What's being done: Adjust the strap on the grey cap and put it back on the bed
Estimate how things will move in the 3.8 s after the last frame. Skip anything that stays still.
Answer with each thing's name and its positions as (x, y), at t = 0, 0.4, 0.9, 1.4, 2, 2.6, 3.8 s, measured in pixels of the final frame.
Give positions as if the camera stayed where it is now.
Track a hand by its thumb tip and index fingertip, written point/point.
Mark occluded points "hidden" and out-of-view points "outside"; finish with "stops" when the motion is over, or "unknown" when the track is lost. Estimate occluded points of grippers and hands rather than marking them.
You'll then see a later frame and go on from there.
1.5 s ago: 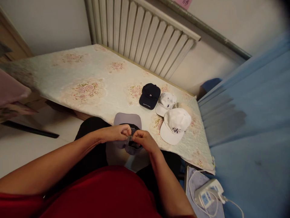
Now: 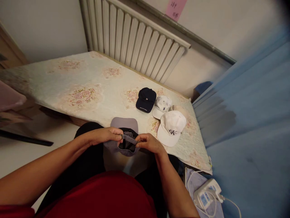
grey baseball cap: (125, 136) (126, 138) (126, 116) (121, 110) (124, 109) (122, 106) (107, 109)
left hand: (123, 139)/(120, 144) (121, 135)/(118, 140) (116, 99)/(118, 99) (109, 108)/(108, 106) (116, 101)/(122, 100) (117, 96)/(126, 96) unknown
right hand: (136, 146)/(135, 144) (141, 136)/(141, 135) (137, 91)/(137, 92) (136, 116)/(135, 115) (137, 117)/(136, 116) (131, 122)/(134, 119) (112, 122)/(109, 114)

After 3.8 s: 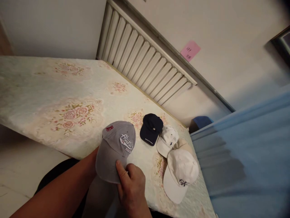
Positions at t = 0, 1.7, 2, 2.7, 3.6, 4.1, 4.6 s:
grey baseball cap: (116, 150) (123, 162) (126, 164) (142, 170) (159, 158) (155, 155) (156, 157)
right hand: (121, 176)/(118, 161) (140, 159)/(139, 155) (149, 157)/(142, 156) (161, 166)/(162, 157) unknown

